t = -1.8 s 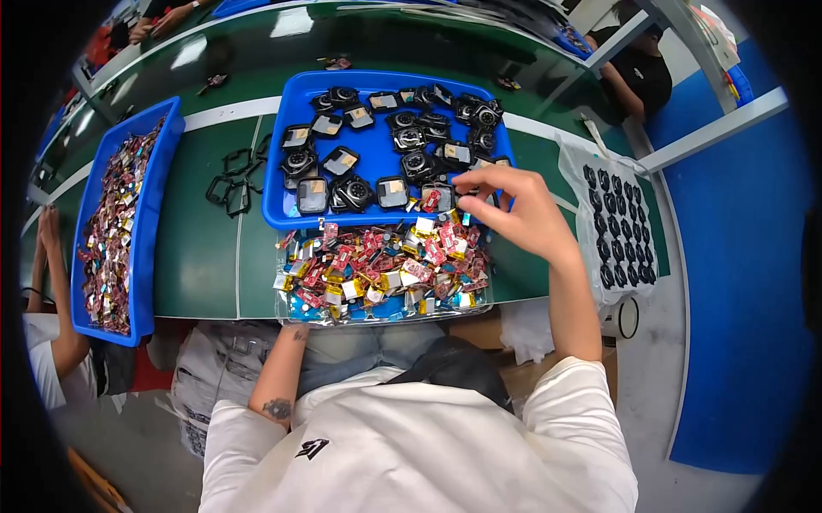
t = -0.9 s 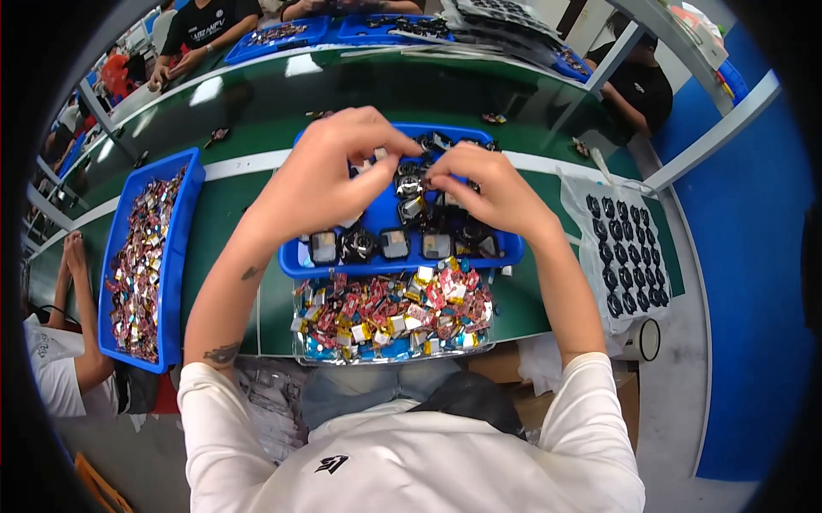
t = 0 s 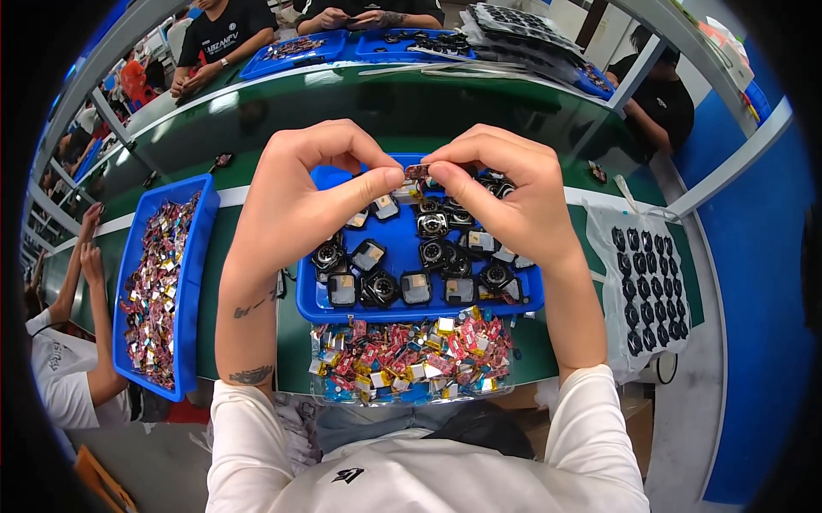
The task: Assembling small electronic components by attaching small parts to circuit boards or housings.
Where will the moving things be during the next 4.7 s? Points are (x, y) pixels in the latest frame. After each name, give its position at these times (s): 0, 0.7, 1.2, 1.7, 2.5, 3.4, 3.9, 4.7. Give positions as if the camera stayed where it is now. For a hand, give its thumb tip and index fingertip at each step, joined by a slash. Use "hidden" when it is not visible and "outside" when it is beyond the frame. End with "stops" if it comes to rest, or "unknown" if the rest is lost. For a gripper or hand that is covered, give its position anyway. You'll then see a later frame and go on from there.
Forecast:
red circuit board with battery: (416, 172) (385, 179) (368, 201) (345, 168) (375, 146) (333, 157) (365, 158) (398, 147)
black watch housing: (433, 224) (433, 224) (433, 224) (433, 224) (433, 224) (431, 212) (433, 156) (420, 160)
left hand: (398, 183)/(388, 174) (392, 189)/(390, 167) (428, 188)/(419, 186) (422, 178)/(417, 182) (422, 166)/(422, 170) (364, 140)/(370, 141) (412, 163)/(412, 169) (409, 159)/(412, 166)
right hand: (441, 173)/(436, 164) (446, 162)/(445, 152) (465, 171)/(466, 189) (449, 170)/(442, 168) (452, 162)/(448, 166) (436, 226)/(445, 209) (425, 162)/(428, 130) (424, 158)/(418, 138)

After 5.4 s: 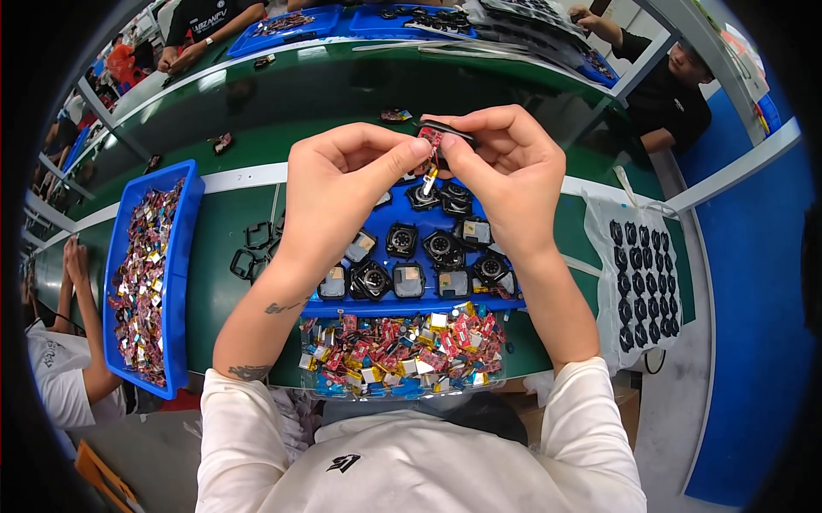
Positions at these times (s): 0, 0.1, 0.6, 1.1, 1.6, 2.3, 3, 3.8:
red circuit board with battery: (430, 137) (426, 139) (524, 118) (598, 166) (585, 163) stops
black watch housing: (447, 132) (444, 132) (525, 111) (600, 168) (587, 165) stops
red circuit board with battery: hidden hidden hidden hidden hidden (451, 163) (423, 165) (401, 143)
left hand: (425, 143)/(422, 144) (418, 137)/(412, 140) (424, 154)/(416, 154) (399, 142)/(399, 148) (396, 150)/(417, 133) (416, 196)/(419, 124) (406, 161)/(404, 150) (415, 159)/(403, 148)
right hand: (446, 139)/(455, 122) (444, 140)/(454, 122) (531, 106)/(526, 96) (604, 158)/(606, 163) (508, 300)/(511, 275) (461, 140)/(468, 109) (448, 156)/(443, 142) (453, 142)/(446, 137)

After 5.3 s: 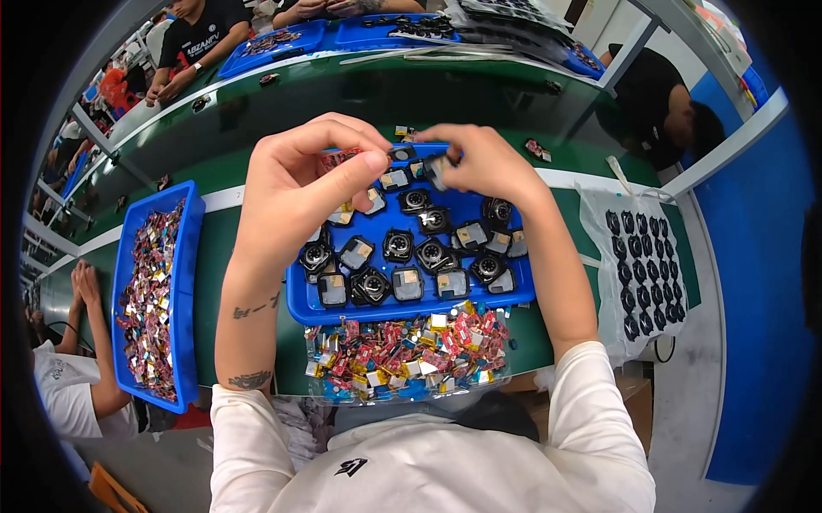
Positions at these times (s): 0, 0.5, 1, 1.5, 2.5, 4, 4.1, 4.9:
red circuit board with battery: (339, 159) (340, 159) (335, 159) (393, 134) (395, 127) (544, 165) stops
black watch housing: (439, 171) (399, 143) (394, 150) (417, 134) (409, 123) (545, 166) stops
left hand: (379, 158)/(382, 159) (381, 146)/(380, 151) (377, 141)/(382, 146) (390, 148)/(389, 142) (388, 138)/(382, 133) (379, 148)/(384, 141) (382, 150)/(386, 143) (432, 242)/(432, 225)
right hand: (448, 172)/(427, 144) (413, 138)/(410, 117) (400, 145)/(390, 124) (431, 116)/(424, 103) (415, 130)/(409, 108) (473, 322)/(479, 289) (469, 333)/(479, 296) (464, 274)/(457, 265)

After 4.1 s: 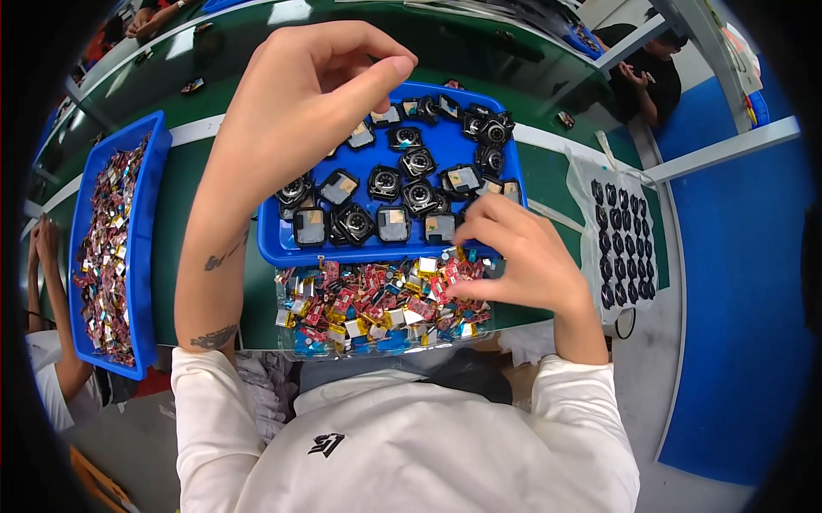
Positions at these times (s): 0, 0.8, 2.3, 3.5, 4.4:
red circuit board with battery: hidden (452, 226) (389, 62) (346, 50) (350, 66)
black watch housing: (416, 163) (416, 163) (416, 163) (415, 165) (435, 74)
left hand: (404, 68)/(405, 64) (448, 174)/(446, 157) (409, 75)/(412, 75) (396, 51)/(395, 53) (400, 71)/(398, 70)
right hand: (458, 284)/(471, 245) (465, 217)/(459, 207) (451, 85)/(452, 64) (425, 169)/(444, 149) (419, 79)/(409, 47)

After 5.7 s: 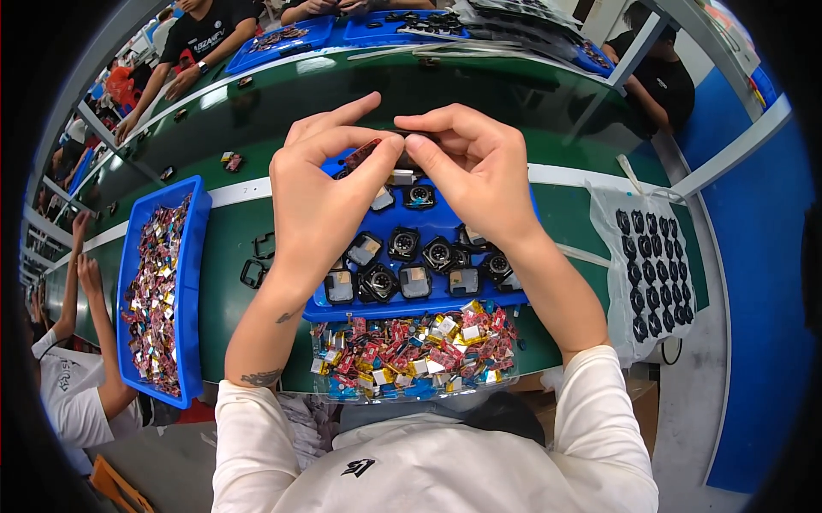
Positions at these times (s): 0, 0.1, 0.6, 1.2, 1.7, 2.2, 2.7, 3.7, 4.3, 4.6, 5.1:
red circuit board with battery: (362, 154) (389, 126) (412, 134) (418, 133) (532, 106) (529, 128) (519, 187) hidden hidden hidden hidden
black watch housing: (408, 149) (412, 132) (432, 129) (435, 127) (530, 100) (528, 125) (520, 188) hidden hidden hidden hidden
red circuit board with battery: hidden hidden hidden hidden hidden hidden (476, 308) (421, 167) (422, 150) (410, 165) (377, 168)
left hand: (391, 149)/(386, 143) (390, 144)/(386, 135) (399, 148)/(402, 150) (403, 141)/(399, 136) (372, 126)/(359, 108) (367, 126)/(377, 134) (398, 136)/(381, 173) (401, 189)/(401, 166) (414, 184)/(418, 137) (406, 175)/(409, 157) (417, 172)/(414, 167)
right hand: (407, 143)/(398, 125) (422, 129)/(415, 113) (433, 129)/(435, 119) (432, 139)/(435, 123) (534, 103)/(535, 100) (578, 135)/(587, 135) (491, 311)/(486, 297) (439, 180)/(436, 124) (438, 144)/(428, 100) (464, 152)/(450, 137) (451, 148)/(450, 132)

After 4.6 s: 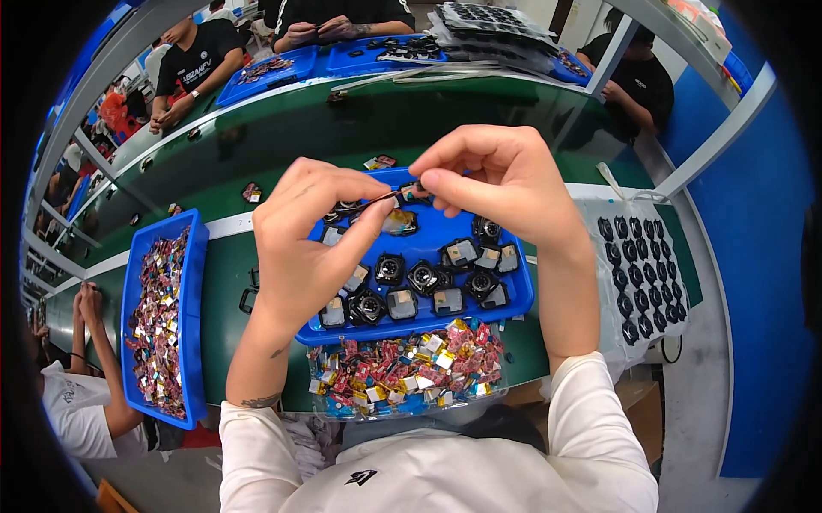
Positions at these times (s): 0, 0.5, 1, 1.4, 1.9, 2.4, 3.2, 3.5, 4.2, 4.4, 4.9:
red circuit board with battery: (383, 199) (353, 204) (344, 196) (346, 195) (335, 196) (340, 203) (330, 203) (342, 195) (398, 172) (393, 170) (475, 134)
black watch housing: (461, 253) (461, 253) (461, 253) (461, 253) (461, 253) (403, 169) (377, 180) (374, 178) (395, 157) (392, 157) (480, 125)
left hand: (381, 208)/(382, 192) (389, 205)/(388, 199) (380, 193)/(382, 191) (379, 194)/(381, 190) (367, 195)/(370, 192) (369, 184)/(370, 186) (367, 181)/(369, 180) (372, 179)/(372, 173) (383, 185)/(386, 188) (382, 178)/(384, 178) (378, 181)/(375, 172)
right hand: (429, 183)/(417, 170) (417, 181)/(416, 166) (402, 176)/(398, 164) (400, 178)/(399, 182) (462, 214)/(457, 196) (412, 174)/(407, 154) (384, 183)/(374, 158) (386, 172)/(378, 150) (412, 163)/(418, 144) (405, 169)/(414, 150) (480, 132)/(478, 128)

